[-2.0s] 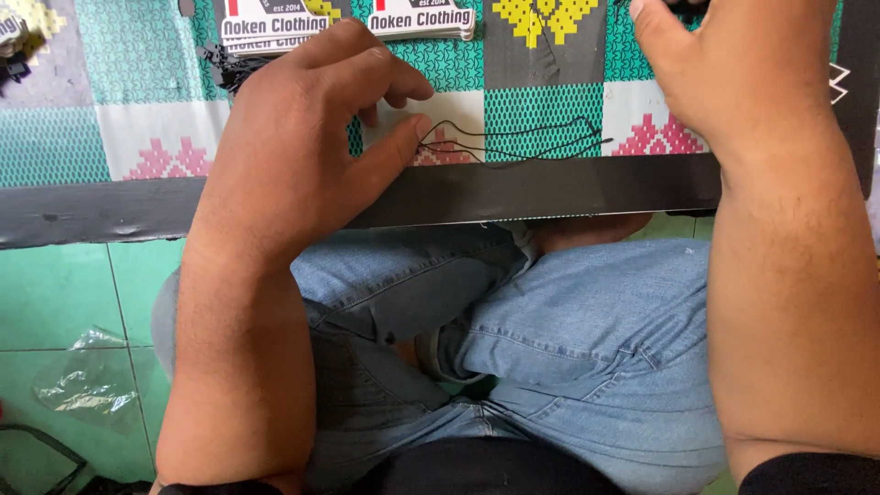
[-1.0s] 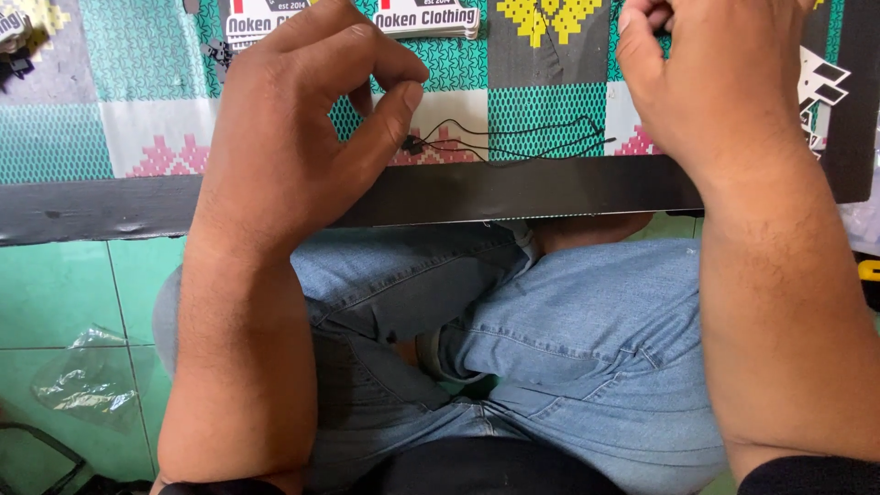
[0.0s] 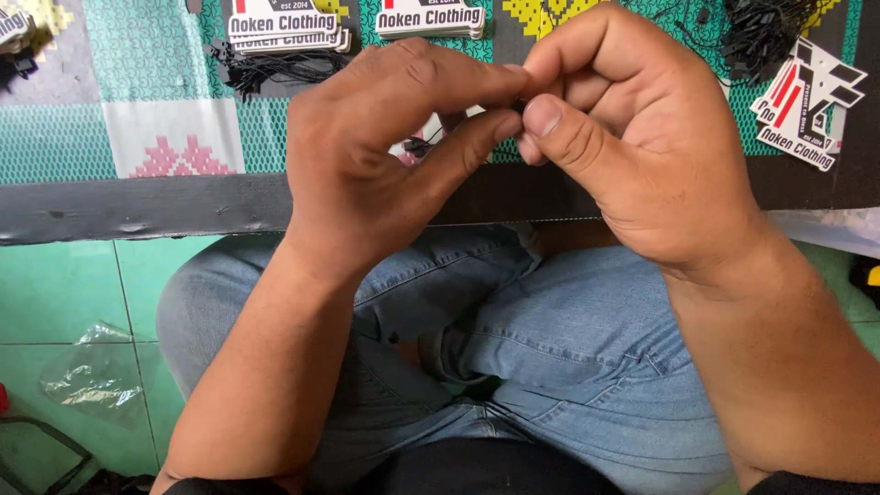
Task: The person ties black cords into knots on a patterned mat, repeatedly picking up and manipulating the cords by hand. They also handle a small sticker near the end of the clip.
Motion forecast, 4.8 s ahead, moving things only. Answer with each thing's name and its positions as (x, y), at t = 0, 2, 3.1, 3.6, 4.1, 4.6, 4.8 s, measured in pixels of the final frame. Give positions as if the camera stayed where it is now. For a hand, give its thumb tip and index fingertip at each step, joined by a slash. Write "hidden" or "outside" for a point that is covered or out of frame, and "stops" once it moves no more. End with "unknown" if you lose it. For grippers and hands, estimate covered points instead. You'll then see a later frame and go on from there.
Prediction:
left hand: (523, 109)/(523, 80) (445, 100)/(442, 71) (409, 119)/(409, 114) (388, 118)/(399, 108) (452, 104)/(450, 66) (498, 102)/(495, 100) (551, 140)/(537, 34)
right hand: (525, 105)/(535, 79) outside (623, 65)/(632, 50) unknown

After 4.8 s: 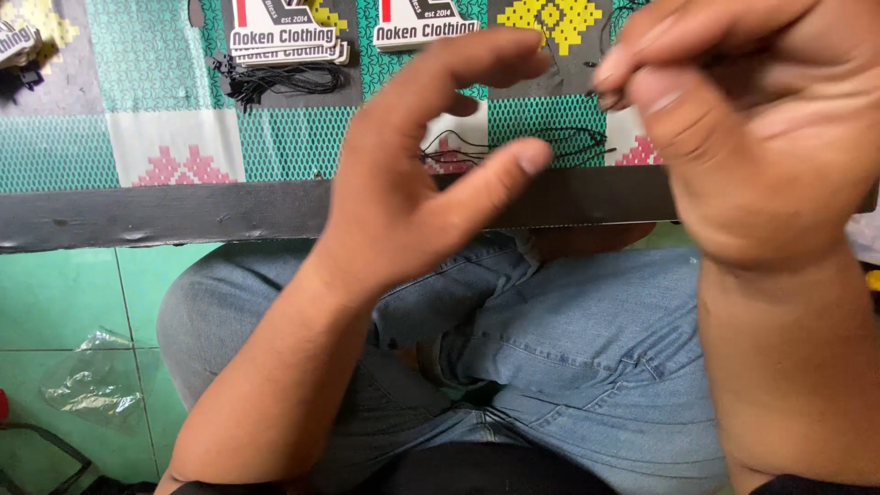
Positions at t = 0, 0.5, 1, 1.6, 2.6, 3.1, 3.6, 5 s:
tangled pile of black cords: (676, 72) (676, 72) (676, 72) (646, 82) hidden hidden hidden (732, 29)
small clump of black cords: (608, 94) (604, 91) (398, 95) (373, 81) (360, 87) (370, 88) (312, 75) (299, 109)
left hand: (546, 149)/(531, 47) (499, 133)/(496, 130) (447, 94)/(446, 97) (415, 64)/(420, 67) (412, 69)/(412, 58) (422, 75)/(422, 57) (379, 61)/(370, 42) outside/(199, 64)
right hand: (639, 65)/(653, 50) (791, 19)/outside (802, 1)/(764, 16) (614, 103)/(592, 48) unknown

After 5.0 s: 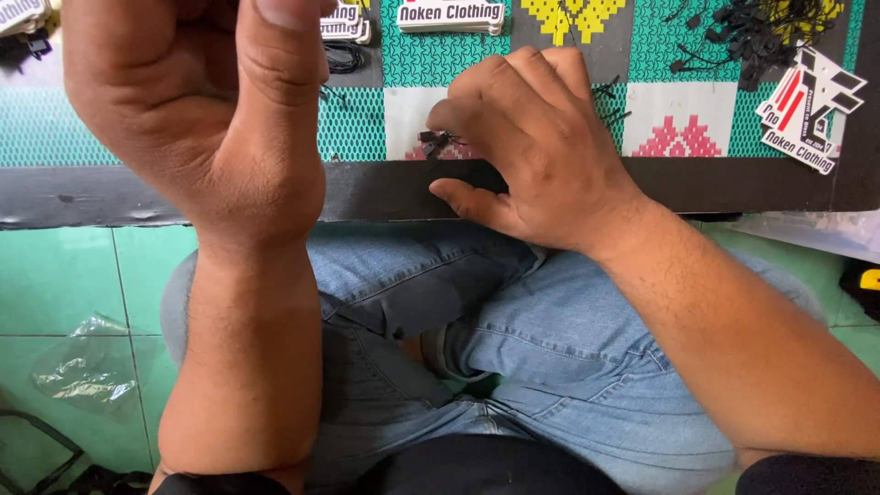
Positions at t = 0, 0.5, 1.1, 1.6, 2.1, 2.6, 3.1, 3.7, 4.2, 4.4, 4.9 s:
small clump of black cords: (333, 94) (322, 85) (310, 74) (315, 60) (472, 68) (370, 94) (363, 91) (344, 109) (328, 116) (312, 102) hidden
left hand: outside/(233, 43) (460, 66)/(461, 44) (408, 20)/(409, 12) outside/(356, 17) (416, 51)/(443, 15) outside outside (350, 127)/(356, 107) (340, 112)/(341, 115) (337, 95)/(328, 99) (357, 163)/(348, 119)
right hand: (431, 191)/(439, 124) (484, 137)/(486, 27) (572, 88)/(567, 91) (510, 113)/(516, 117) (445, 155)/(463, 139) (506, 121)/(497, 127) (646, 66)/(652, 93) (506, 105)/(560, 148) (490, 121)/(497, 128) (491, 123)/(505, 120) (490, 133)/(501, 124)

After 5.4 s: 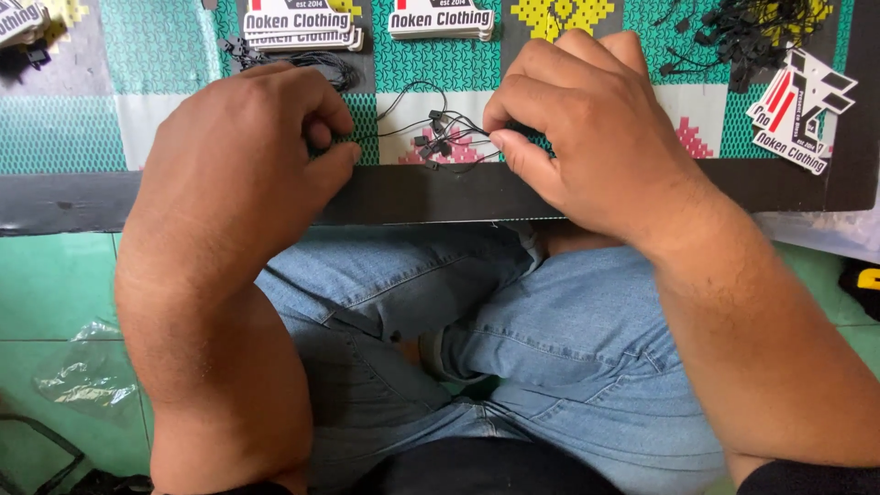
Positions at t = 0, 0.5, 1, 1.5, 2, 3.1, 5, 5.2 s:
black cord with plastic tab: (378, 135) (383, 127) (464, 109) (559, 88) hidden hidden hidden hidden
left hand: (326, 155)/(331, 147) (308, 131)/(295, 155) (447, 86)/(448, 106) (477, 118)/(478, 109) (487, 198)/(498, 104) (501, 124)/(483, 115) (507, 105)/(508, 73) (559, 139)/(547, 25)
right hand: (498, 130)/(499, 134) (507, 134)/(509, 120) (493, 163)/(484, 23) (600, 99)/(611, 117) (555, 183)/(540, 80) (718, 53)/(715, 29) outside/(730, 14) (690, 63)/(672, 66)

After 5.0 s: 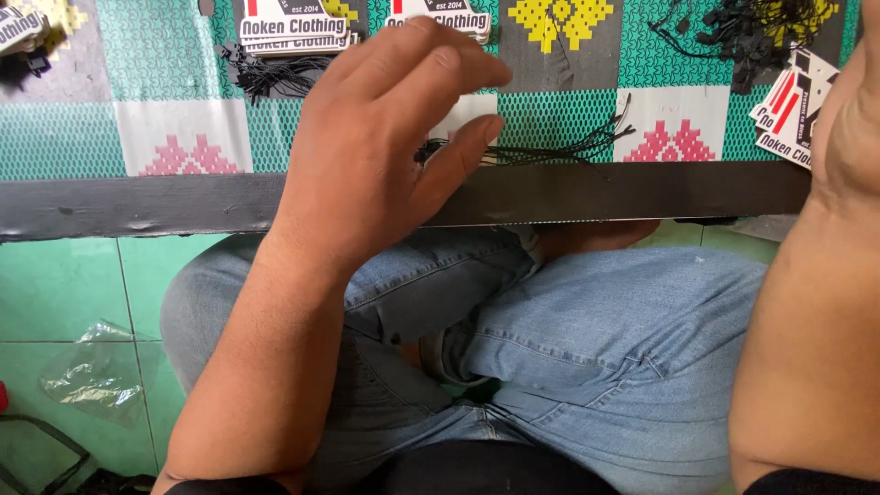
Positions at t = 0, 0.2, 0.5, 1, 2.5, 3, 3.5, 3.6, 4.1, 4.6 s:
tangled pile of black cords: (753, 30) (753, 30) (753, 30) hidden hidden hidden hidden hidden (777, 35) (777, 35)
left hand: (498, 110)/(498, 79) (548, 145)/(534, 31) (531, 132)/(530, 122) (440, 151)/(430, 134) (447, 132)/(451, 115) (442, 127)/(447, 113) (443, 130)/(447, 112) (444, 130)/(448, 114) (464, 123)/(464, 113) (551, 137)/(539, 63)
right hand: outside/(726, 15) (682, 67)/(666, 70) (545, 142)/(562, 137) (650, 116)/(646, 115) unknown

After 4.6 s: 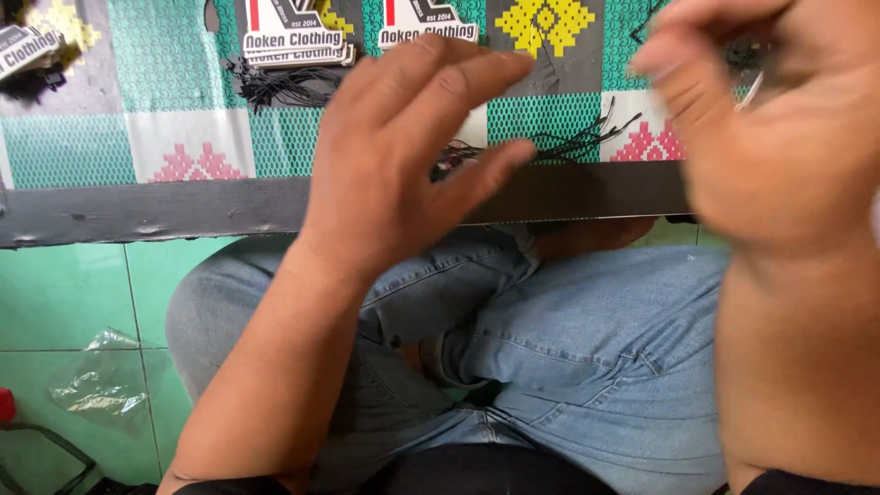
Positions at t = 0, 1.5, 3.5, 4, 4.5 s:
left hand: (534, 133)/(520, 64) (439, 119)/(432, 131) (423, 111)/(414, 102) (429, 117)/(420, 101) (441, 165)/(447, 112)

